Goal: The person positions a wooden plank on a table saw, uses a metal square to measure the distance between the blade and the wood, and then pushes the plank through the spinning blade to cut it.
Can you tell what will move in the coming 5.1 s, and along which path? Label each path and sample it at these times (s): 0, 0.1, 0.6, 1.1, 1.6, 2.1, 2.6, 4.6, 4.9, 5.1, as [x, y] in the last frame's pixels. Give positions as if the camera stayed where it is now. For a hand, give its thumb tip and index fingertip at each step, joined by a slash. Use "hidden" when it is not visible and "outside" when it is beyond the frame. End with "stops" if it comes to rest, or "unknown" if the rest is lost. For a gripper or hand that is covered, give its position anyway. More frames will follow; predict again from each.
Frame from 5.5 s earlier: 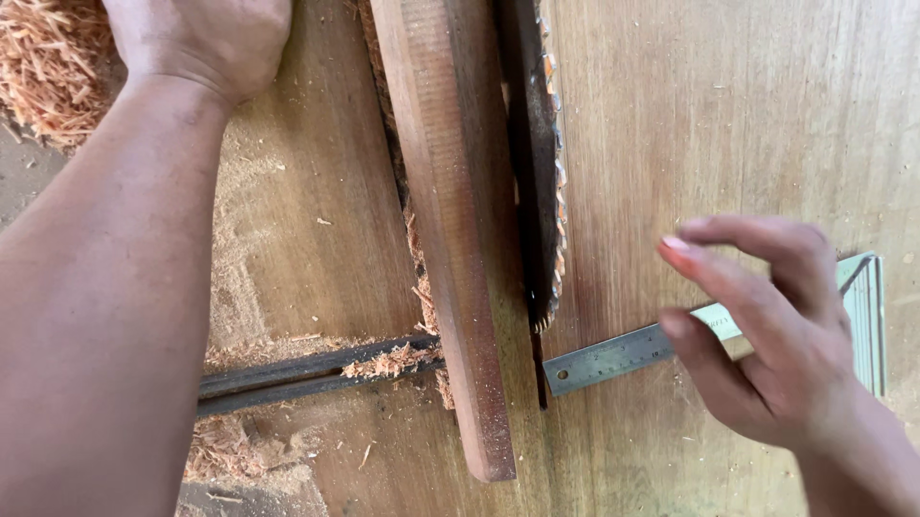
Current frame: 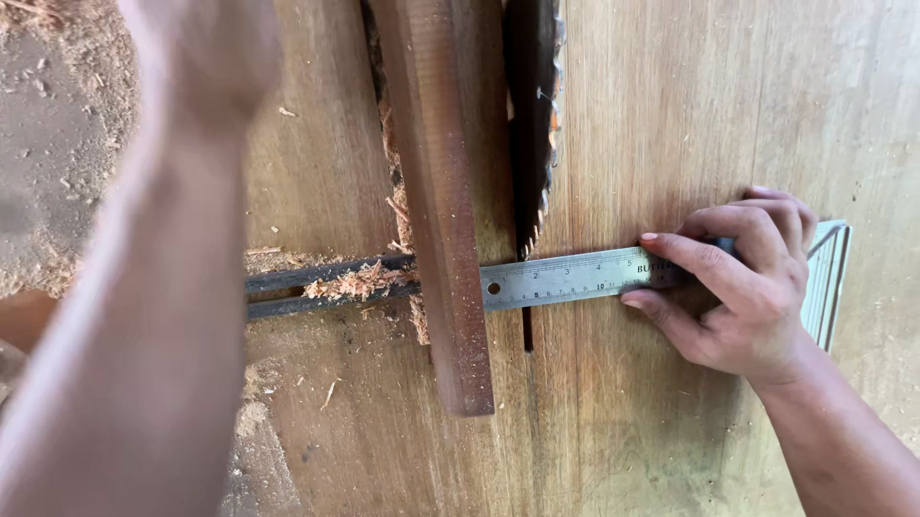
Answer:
metal try square: [664, 264] [666, 266] [666, 265] [670, 263] [661, 267] [658, 273] [658, 270] [669, 260] [694, 299] [844, 177]
wooden fence plank with slotted metal rails: [437, 172] [437, 172] [447, 178] [434, 179] [434, 179] [434, 179] [429, 181] hidden outside outside
left hand: outside outside [306, 47]/[336, 12] [300, 20]/outside [308, 2]/outside unknown
right hand: [616, 299]/[652, 239] [617, 299]/[652, 239] [618, 294]/[655, 237] [616, 292]/[652, 235] [609, 294]/[645, 239] [611, 301]/[647, 243] [608, 299]/[643, 243] [624, 291]/[664, 231] [658, 326]/[695, 263] [887, 190]/[914, 150]

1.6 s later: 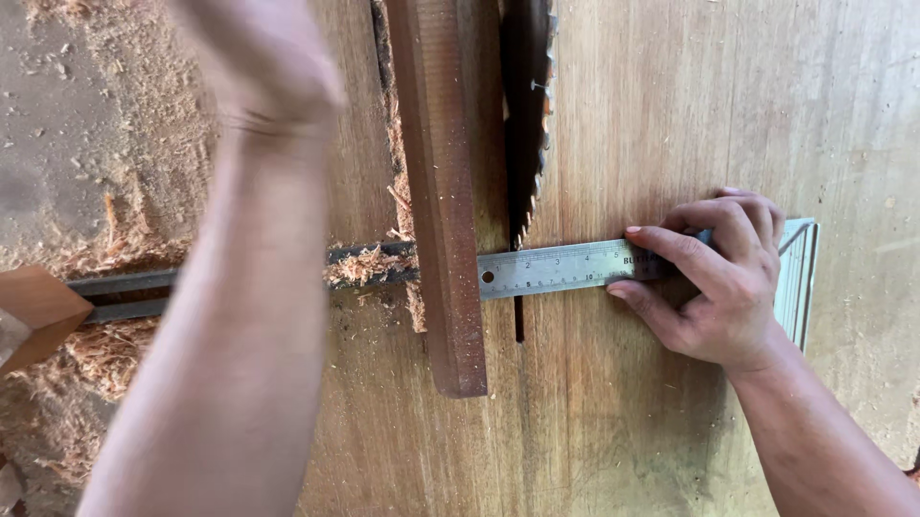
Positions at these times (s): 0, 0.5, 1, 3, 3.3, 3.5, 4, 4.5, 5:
metal try square: [651, 258] [649, 264] [649, 261] [659, 251] [683, 288] [814, 178] outside outside outside
wooden fence plank with slotted metal rails: [441, 165] [441, 165] [438, 168] hidden outside outside outside outside outside
right hand: [603, 286]/[636, 232] [604, 293]/[638, 237] [602, 290]/[635, 235] [617, 282]/[654, 225] [650, 314]/[683, 254] [853, 189]/[875, 154] outside outside outside

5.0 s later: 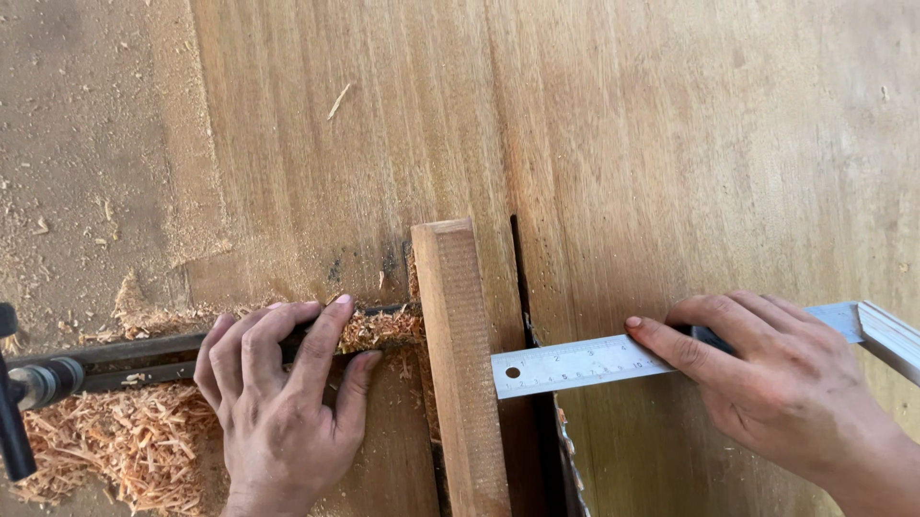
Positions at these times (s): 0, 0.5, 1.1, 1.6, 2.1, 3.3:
metal try square: [697, 345] [695, 344] [695, 344] [710, 277] [679, 289] [700, 348]
right hand: [709, 357]/[640, 320] [705, 360]/[638, 320] [706, 361]/[638, 319] [705, 268]/[664, 248] [687, 295]/[636, 266] [718, 351]/[642, 322]

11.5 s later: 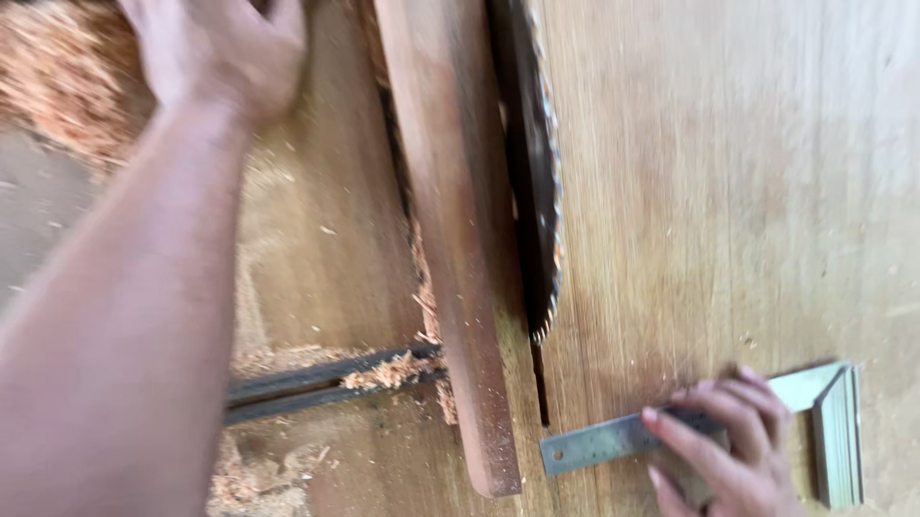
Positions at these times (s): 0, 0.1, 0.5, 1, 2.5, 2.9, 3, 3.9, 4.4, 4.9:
metal try square: [712, 415] [720, 420] [528, 414] stops
wooden fence plank with slotted metal rails: hidden hidden [377, 157] [360, 148] hidden hidden hidden [331, 93] [324, 96] [330, 105]
clamp lever with wooden block: hidden hidden outside hidden hidden [145, 320] [61, 393] [2, 441] [46, 423] [74, 394]
right hand: [646, 461]/[646, 414] [626, 477]/[625, 438] [274, 338]/[255, 284] [295, 317]/[302, 262] unknown

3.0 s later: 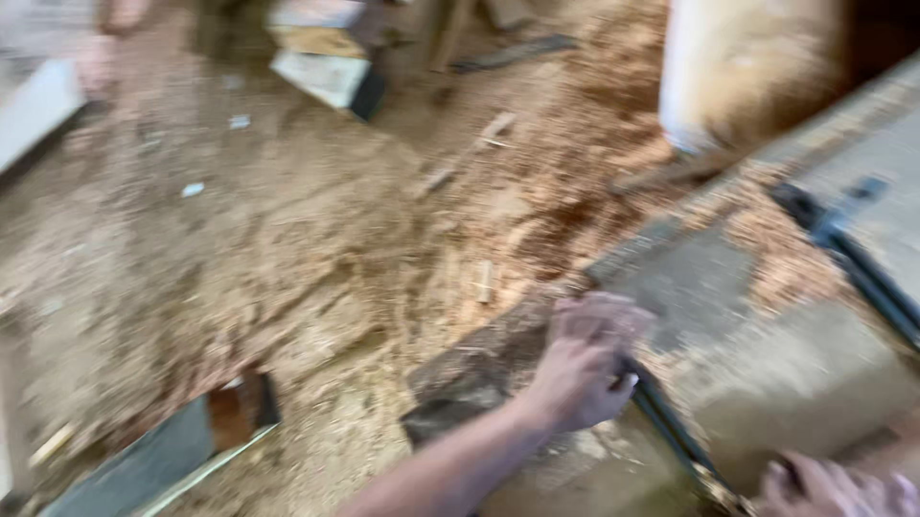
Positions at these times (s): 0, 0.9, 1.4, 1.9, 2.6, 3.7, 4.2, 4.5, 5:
wooden fence plank with slotted metal rails: hidden [889, 454] [889, 454] [901, 469] [889, 459] [856, 438] [843, 448] [838, 446] [835, 435]
black metal T-handle clamp screw: [845, 213] [845, 213] [845, 213] [845, 213] [845, 213] [845, 213] [795, 184] [801, 171] [766, 174]
clamp lever with wooden block: [611, 345] [594, 339] [589, 342] [591, 337] [588, 339] hidden hidden hidden hidden
left hand: [632, 382]/[627, 333] [578, 357]/[641, 337] [618, 373]/[571, 309] [572, 363]/[624, 323] [627, 383]/[619, 375] [668, 329]/[674, 302] [792, 215]/[817, 200] [761, 228]/[800, 219] [760, 188]/[715, 174]
right hand: [770, 427]/[785, 415] [774, 454]/[781, 445] [773, 453]/[778, 443] [771, 453]/[774, 447] [767, 452]/[772, 450] [747, 432]/[754, 437] [730, 447]/[739, 445] [719, 450]/[724, 450] [712, 439]/[718, 447]

